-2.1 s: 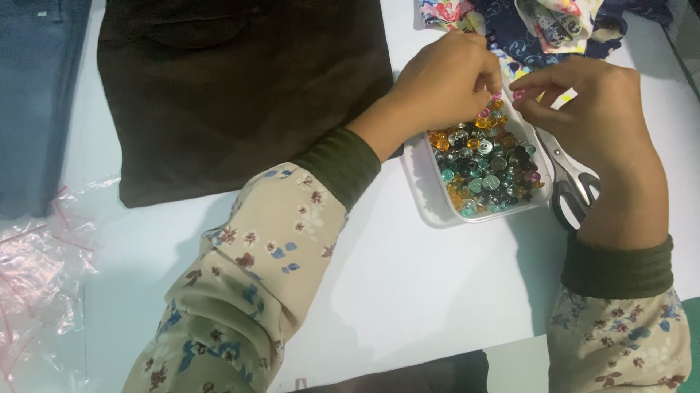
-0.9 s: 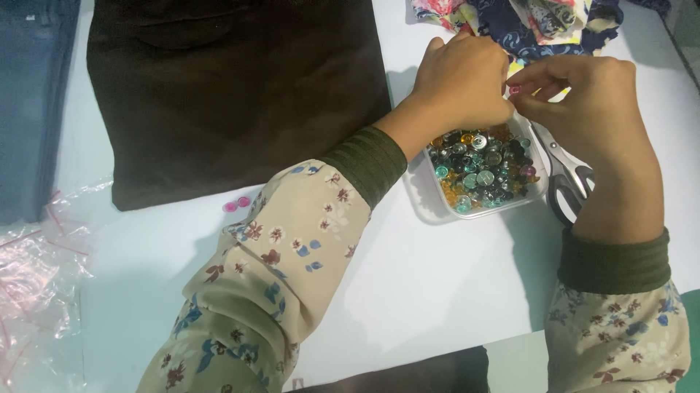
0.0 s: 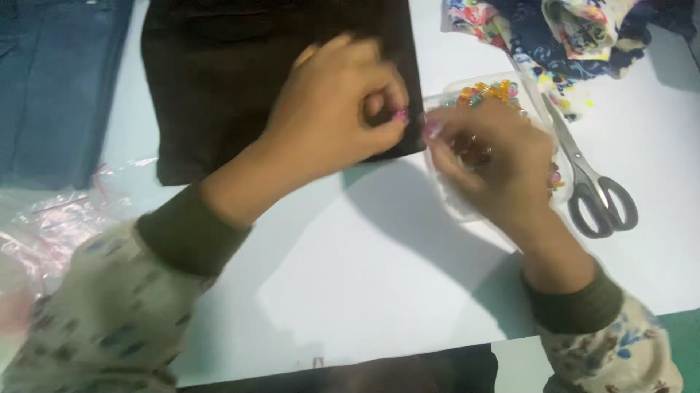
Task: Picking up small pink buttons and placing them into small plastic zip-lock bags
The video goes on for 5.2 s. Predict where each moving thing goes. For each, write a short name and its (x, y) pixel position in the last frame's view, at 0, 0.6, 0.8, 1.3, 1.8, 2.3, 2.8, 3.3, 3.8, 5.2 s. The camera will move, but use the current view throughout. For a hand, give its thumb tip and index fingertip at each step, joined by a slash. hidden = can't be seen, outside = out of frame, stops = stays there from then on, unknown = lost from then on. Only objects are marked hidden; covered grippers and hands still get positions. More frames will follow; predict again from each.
small pink button: (433, 129) (266, 201) (263, 199) (266, 200) hidden hidden hidden hidden hidden hidden
small pink button: (400, 115) (258, 203) (258, 200) (256, 201) hidden hidden hidden hidden hidden hidden
left hand: (394, 118)/(389, 113) (255, 211)/(252, 200) (253, 210)/(250, 199) (281, 199)/(273, 188) (464, 91)/(481, 89) (467, 105)/(494, 104) (475, 91)/(498, 86) (474, 102)/(505, 94) (476, 89)/(519, 72) (491, 100)/(495, 102)
right hand: (435, 137)/(430, 130) (280, 201)/(272, 194) (277, 200)/(269, 192) (300, 186)/(307, 180) (527, 83)/(511, 72) (528, 109)/(494, 100) (539, 91)/(521, 85) (525, 107)/(499, 93) (549, 95)/(524, 96) (529, 113)/(507, 111)

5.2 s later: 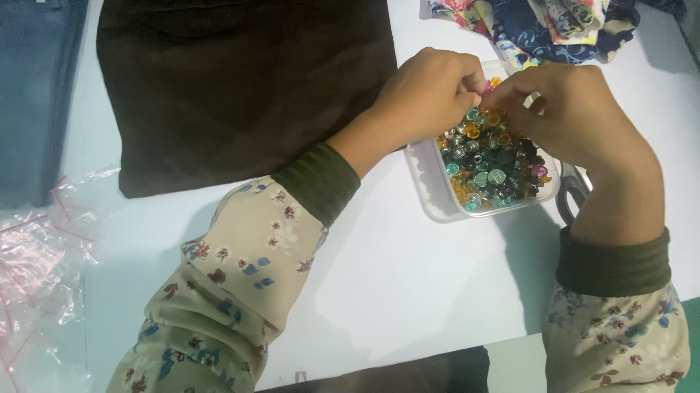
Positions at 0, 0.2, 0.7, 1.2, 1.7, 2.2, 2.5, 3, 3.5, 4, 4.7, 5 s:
small pink button: hidden hidden hidden hidden (475, 74) (478, 78) (480, 80) (482, 84) (477, 79) (472, 74) (228, 222) (236, 217)
small pink button: hidden hidden hidden hidden hidden hidden hidden hidden hidden (489, 69) (269, 210) (254, 213)
left hand: (473, 95)/(477, 97) (476, 80)/(480, 78) (463, 93)/(469, 91) (473, 83)/(471, 77) (474, 78)/(475, 72) (481, 85)/(485, 77) (480, 86)/(485, 78) (480, 90)/(481, 86) (478, 83)/(476, 81) (473, 82)/(469, 76) (235, 228)/(228, 217) (238, 224)/(233, 212)
right hand: (513, 108)/(490, 106) (523, 98)/(499, 93) (506, 99)/(494, 100) (498, 102)/(477, 98) (492, 98)/(484, 81) (497, 97)/(481, 79) (507, 88)/(481, 69) (505, 110)/(494, 104) (499, 85)/(498, 93) (494, 76)/(495, 63) (276, 217)/(269, 204) (264, 215)/(257, 203)

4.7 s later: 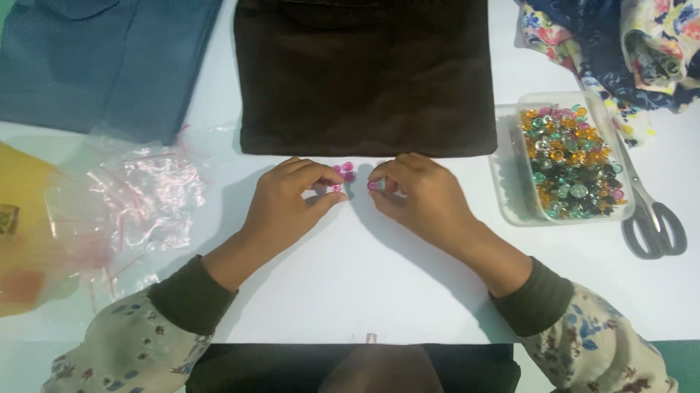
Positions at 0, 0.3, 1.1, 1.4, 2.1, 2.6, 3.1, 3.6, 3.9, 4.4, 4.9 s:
small pink button: (372, 186) (352, 188) hidden hidden hidden hidden hidden hidden hidden hidden hidden
left hand: (339, 196)/(340, 184) (336, 195)/(338, 182) (481, 145)/(491, 129) (558, 113)/(565, 115) (560, 125)/(555, 128) (552, 118)/(548, 124) (553, 119)/(550, 120) (550, 116)/(547, 122) (555, 114)/(550, 120) (578, 96)/(576, 99) (564, 115)/(564, 123)
right hand: (376, 193)/(374, 180) (360, 192)/(356, 179) (542, 104)/(539, 84) (599, 110)/(580, 103) (606, 133)/(580, 133) (572, 126)/(571, 112) (577, 121)/(569, 115) (570, 126)/(569, 120) (587, 118)/(583, 114) (603, 108)/(592, 106) (602, 112)/(599, 107)

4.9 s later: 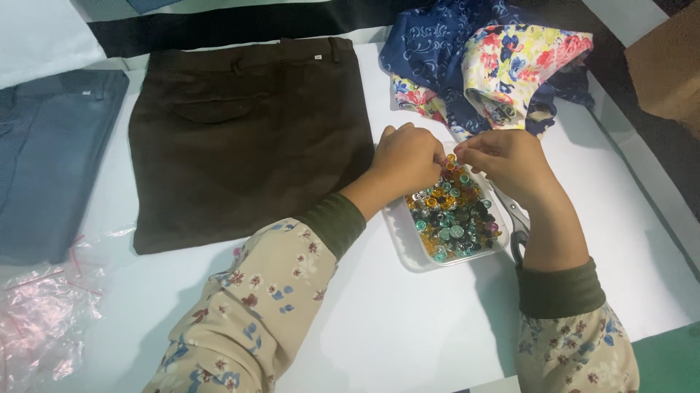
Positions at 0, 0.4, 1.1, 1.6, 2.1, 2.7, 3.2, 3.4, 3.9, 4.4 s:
small clear zip-lock bag: hidden hidden hidden hidden hidden hidden hidden hidden (11, 363) outside
small pink button: hidden hidden hidden (339, 201) (260, 280) stops
left hand: (437, 162)/(440, 168) (440, 164)/(438, 168) (451, 155)/(439, 158) (314, 214)/(304, 216) (236, 288)/(228, 286) (171, 284)/(158, 276) outside outside (33, 368)/outside outside
right hand: (462, 156)/(462, 151) (459, 155)/(460, 150) (459, 145)/(457, 140) (331, 207)/(333, 205) (254, 287)/(247, 277) (231, 301)/(223, 296) (50, 390)/(19, 378) (48, 369)/(22, 322) (65, 344)/(55, 336) outside

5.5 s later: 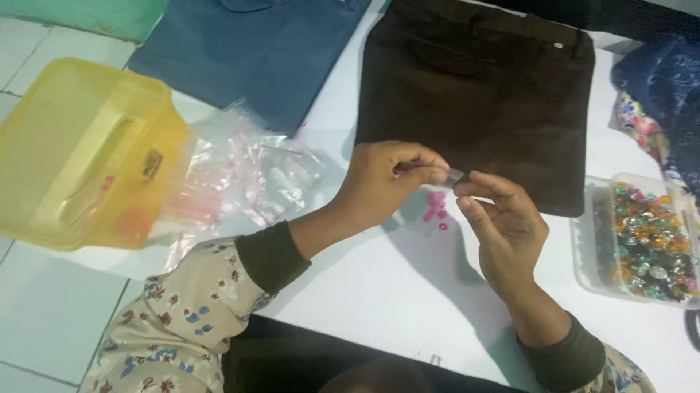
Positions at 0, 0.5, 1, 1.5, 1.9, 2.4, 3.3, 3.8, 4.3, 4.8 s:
small clear zip-lock bag: (435, 196) (444, 194) (432, 198) (428, 206) (420, 213) (425, 209) (407, 188) (424, 205) (407, 187) (412, 193)
small pink button: (443, 227) (443, 227) (443, 227) hidden hidden hidden (445, 231) (442, 209) hidden hidden
left hand: (448, 175)/(448, 169) (445, 187)/(447, 182) (440, 208)/(417, 197) (445, 217)/(450, 184) (433, 227)/(444, 185) (442, 241)/(444, 193) (432, 211)/(425, 176) (456, 222)/(443, 184) (437, 204)/(417, 165) (438, 209)/(424, 174)
right hand: (462, 198)/(476, 175) (456, 189)/(470, 163) (441, 201)/(440, 190) (445, 212)/(443, 204) (444, 215)/(442, 207) (438, 219)/(436, 214) (452, 237)/(450, 227) (440, 218)/(445, 201) (448, 219)/(447, 213) (451, 216)/(451, 210)

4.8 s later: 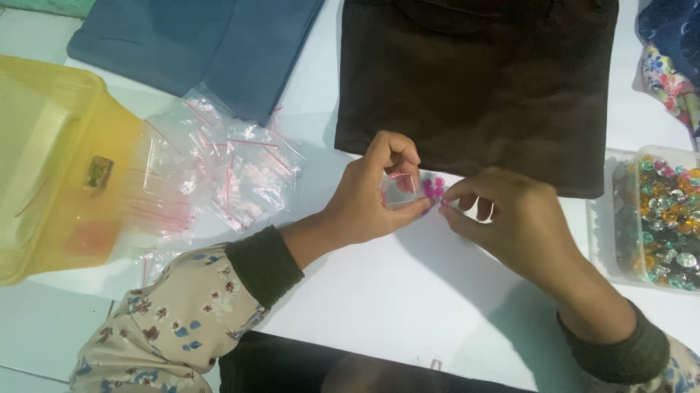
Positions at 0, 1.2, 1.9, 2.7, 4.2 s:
small clear zip-lock bag: (399, 189) (389, 177) (406, 191) (390, 181) (393, 185)
small pink button: hidden (423, 210) (435, 186) (380, 190) (383, 195)
small pink button: hidden (386, 182) (395, 197) (385, 184) (389, 187)
left hand: (431, 204)/(412, 166) (426, 188)/(399, 146) (442, 207)/(417, 163) (422, 187)/(399, 149) (427, 190)/(405, 153)
right hand: (446, 209)/(447, 203) (428, 216)/(426, 208) (443, 197)/(446, 177) (439, 213)/(442, 201) (446, 201)/(450, 194)

